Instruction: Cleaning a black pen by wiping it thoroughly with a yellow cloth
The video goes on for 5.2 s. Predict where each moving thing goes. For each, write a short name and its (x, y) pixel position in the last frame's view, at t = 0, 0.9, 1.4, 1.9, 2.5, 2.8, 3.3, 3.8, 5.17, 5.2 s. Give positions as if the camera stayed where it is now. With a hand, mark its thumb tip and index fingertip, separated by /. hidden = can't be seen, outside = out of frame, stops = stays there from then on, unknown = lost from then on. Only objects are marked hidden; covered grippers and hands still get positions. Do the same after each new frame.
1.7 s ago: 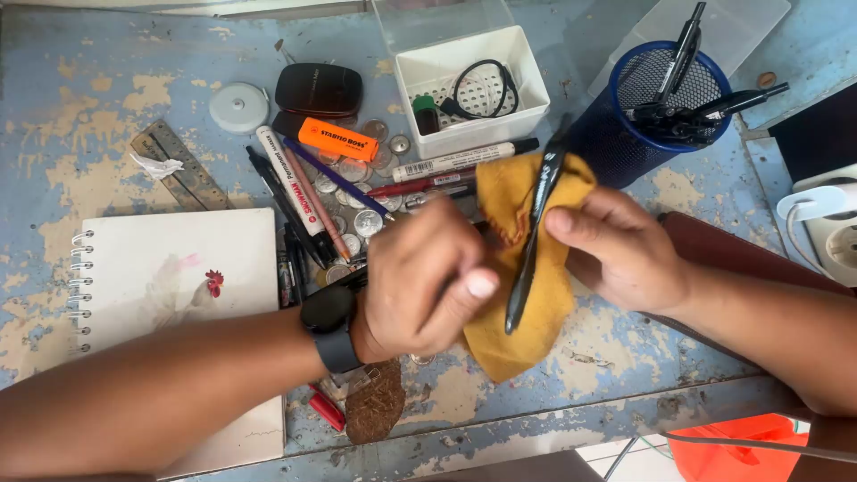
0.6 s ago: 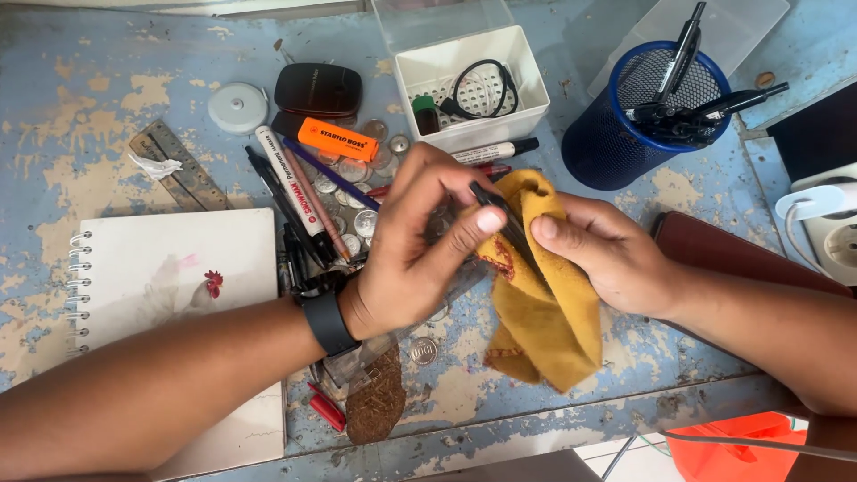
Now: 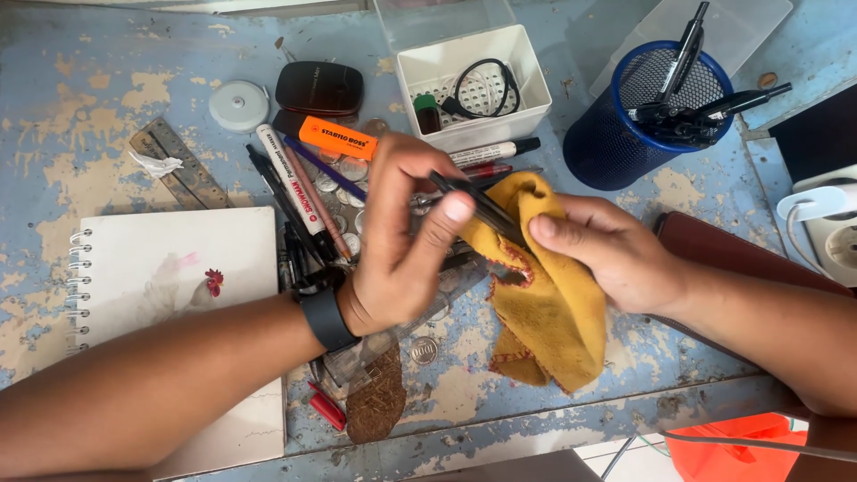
black pen: (498, 220) (528, 242) (485, 195) (523, 231) (515, 224) (513, 222) (518, 227) (484, 194) (500, 213) (494, 208)
left hand: (459, 197)/(453, 179) (494, 226)/(489, 206) (438, 162)/(433, 157) (493, 220)/(495, 196) (487, 210)/(485, 182) (480, 202)/(483, 179) (496, 219)/(503, 191) (436, 161)/(443, 157) (464, 189)/(464, 182) (452, 180)/(452, 179)

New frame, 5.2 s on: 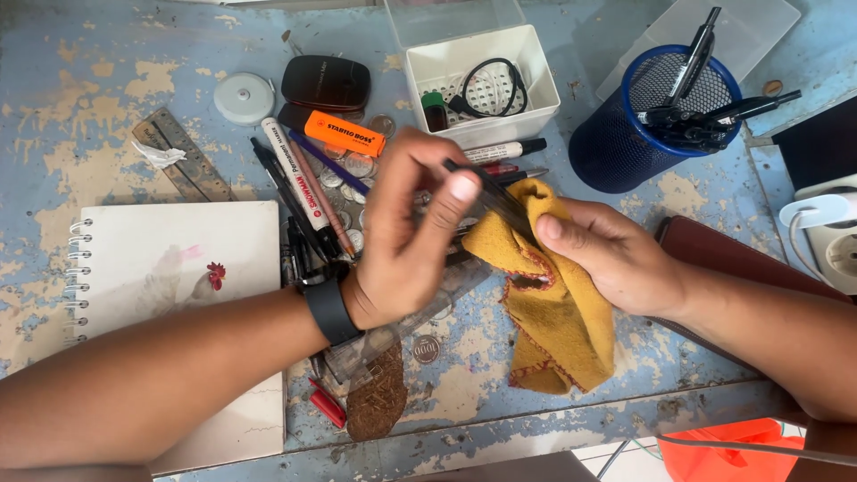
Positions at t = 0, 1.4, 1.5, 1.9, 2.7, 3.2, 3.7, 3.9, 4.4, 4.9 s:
black pen: (506, 206) (529, 223) (531, 227) (498, 184) (511, 204) (536, 232) (502, 198) (475, 189) (537, 217) (576, 201)
yellow cloth: (554, 292) (559, 294) (559, 294) (557, 285) (560, 297) (562, 298) (560, 293) (559, 291) (567, 214) (576, 222)
left hand: (466, 177)/(464, 176) (507, 209)/(484, 221) (513, 217)/(490, 223) (448, 157)/(447, 166) (465, 182)/(479, 159) (508, 228)/(521, 197) (514, 229)/(496, 210) (490, 218)/(499, 192) (512, 248)/(536, 223) (541, 286)/(516, 276)
right hand: (545, 227)/(518, 242) (549, 219)/(500, 216) (546, 219)/(498, 215) (544, 219)/(515, 230) (553, 218)/(519, 241) (559, 217)/(523, 243) (555, 217)/(525, 245) (550, 221)/(505, 229) (639, 149)/(547, 152) (628, 162)/(574, 156)

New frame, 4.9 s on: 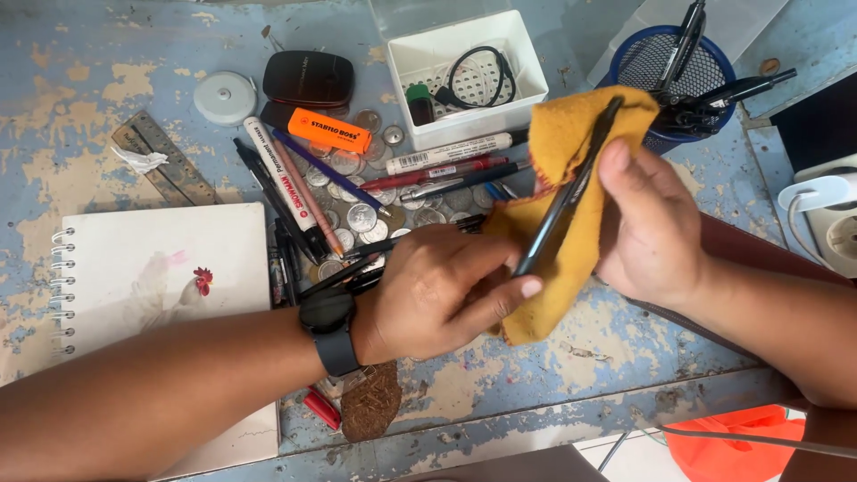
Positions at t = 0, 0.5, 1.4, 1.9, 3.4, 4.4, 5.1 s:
yellow cloth: (568, 217) (560, 225) (566, 220) (561, 227) (567, 211) (546, 238) (540, 245)
left hand: (532, 285)/(506, 275) (523, 289)/(487, 290) (523, 282)/(494, 282) (521, 287)/(497, 283) (516, 267)/(488, 275) (521, 283)/(496, 284) (524, 276)/(492, 277)
right hand: (619, 153)/(564, 148) (604, 164)/(554, 162) (642, 142)/(539, 135) (621, 166)/(563, 149) (682, 153)/(559, 152) (588, 206)/(545, 213) (585, 203)/(538, 221)

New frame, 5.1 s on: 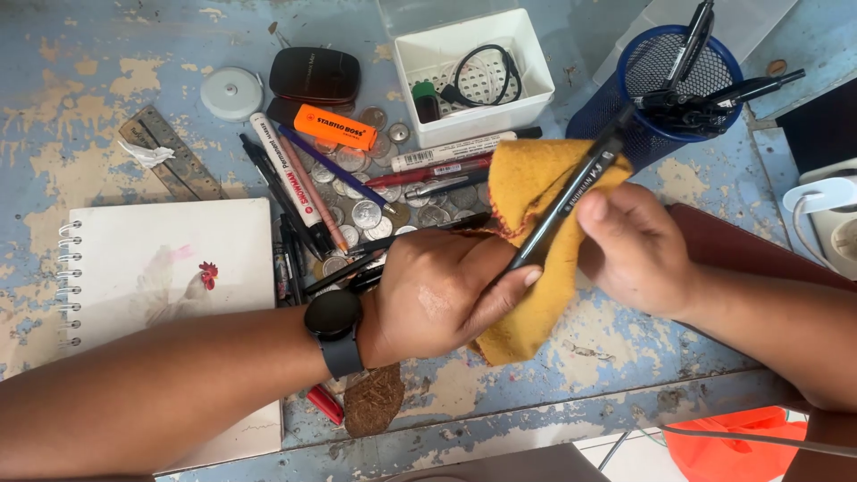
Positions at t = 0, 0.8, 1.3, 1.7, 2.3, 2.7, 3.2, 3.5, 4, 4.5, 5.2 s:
black pen: (569, 199) (568, 213) (570, 216) (563, 209) (565, 206) (566, 211) (554, 213) (550, 206) (540, 227) (544, 236) (533, 220)
yellow cloth: (546, 244) (564, 229) (569, 227) (551, 241) (553, 236) (553, 238) (545, 245) (538, 259) (540, 241) (547, 239) (535, 255)
left hand: (531, 275)/(498, 275) (534, 288)/(491, 291) (538, 293)/(494, 294) (534, 287)/(501, 286) (534, 288)/(498, 288) (547, 306)/(506, 291) (560, 336)/(524, 293) (544, 318)/(543, 297) (531, 334)/(527, 320) (538, 339)/(531, 327) (530, 319)/(525, 311)
right hand: (593, 202)/(545, 220) (618, 183)/(576, 192) (631, 161)/(567, 155) (596, 189)/(557, 203) (608, 173)/(561, 184) (595, 186)/(555, 184) (571, 201)/(547, 220) (557, 229)/(562, 249) (563, 208)/(535, 223) (580, 180)/(552, 205) (545, 223)/(515, 234)

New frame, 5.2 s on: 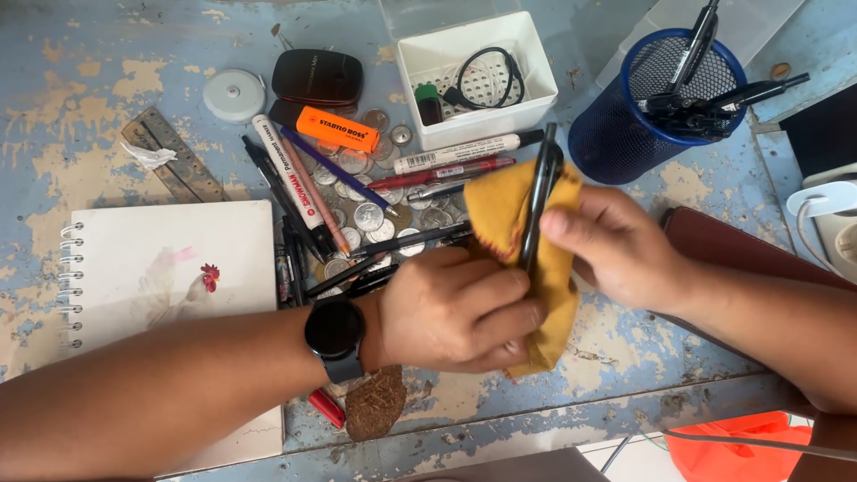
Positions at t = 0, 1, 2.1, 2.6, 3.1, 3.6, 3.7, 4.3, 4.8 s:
black pen: (534, 222) (543, 226) (551, 247) (541, 221) (544, 211) (543, 230) (540, 211) (535, 220) (551, 233)
yellow cloth: (536, 257) (544, 250) (553, 242) (536, 267) (540, 262) (544, 254) (536, 265) (537, 262) (554, 250)
left hand: (531, 321)/(526, 313) (534, 331)/(535, 317) (539, 356)/(535, 341) (532, 316)/(532, 315) (536, 311)/(537, 300) (536, 325)/(535, 318) (530, 310)/(537, 301) (528, 312)/(539, 307) (541, 320)/(536, 324)
right hand: (546, 225)/(516, 236) (571, 199)/(553, 220) (589, 184)/(575, 212) (547, 243)/(532, 243) (551, 235)/(561, 253) (563, 213)/(530, 227) (541, 241)/(541, 252) (547, 233)/(546, 248) (586, 186)/(570, 216)

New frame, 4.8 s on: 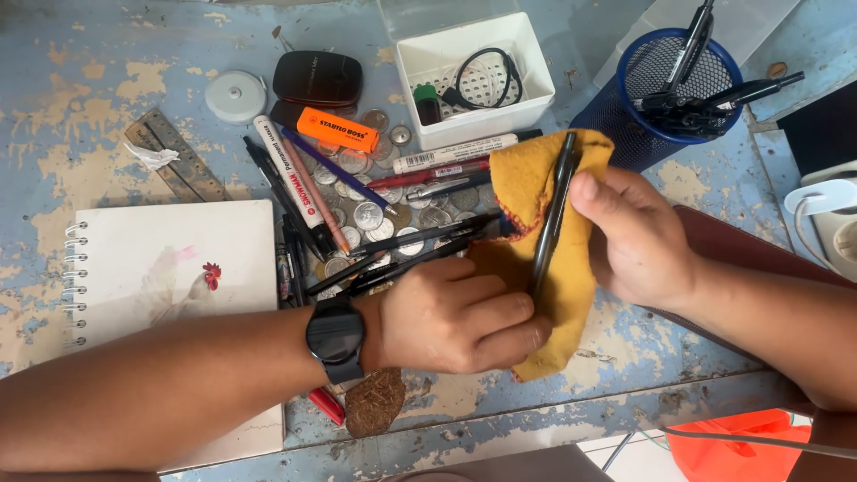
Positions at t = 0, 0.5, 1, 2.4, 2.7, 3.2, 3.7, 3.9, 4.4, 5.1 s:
black pen: (549, 233) (543, 238) (541, 234) (545, 213) (542, 242) (544, 234) (544, 224) (542, 208) (545, 200) (543, 221)
yellow cloth: (553, 249) (547, 254) (542, 258) (541, 261) (547, 253) (548, 253) (546, 253) (540, 259) (538, 262) (542, 256)
left hand: (539, 319)/(534, 323) (537, 322)/(530, 330) (540, 327)/(526, 330) (532, 323)/(520, 311) (543, 332)/(526, 331) (540, 331)/(530, 323) (537, 330)/(525, 319) (533, 312)/(524, 305) (530, 307)/(523, 299) (536, 326)/(531, 316)
right hand: (584, 186)/(569, 216) (569, 209)/(540, 223) (561, 219)/(540, 235) (554, 226)/(568, 248) (568, 203)/(543, 219) (565, 200)/(561, 225) (562, 201)/(546, 217) (552, 218)/(556, 241) (546, 227)/(564, 244) (560, 209)/(544, 225)

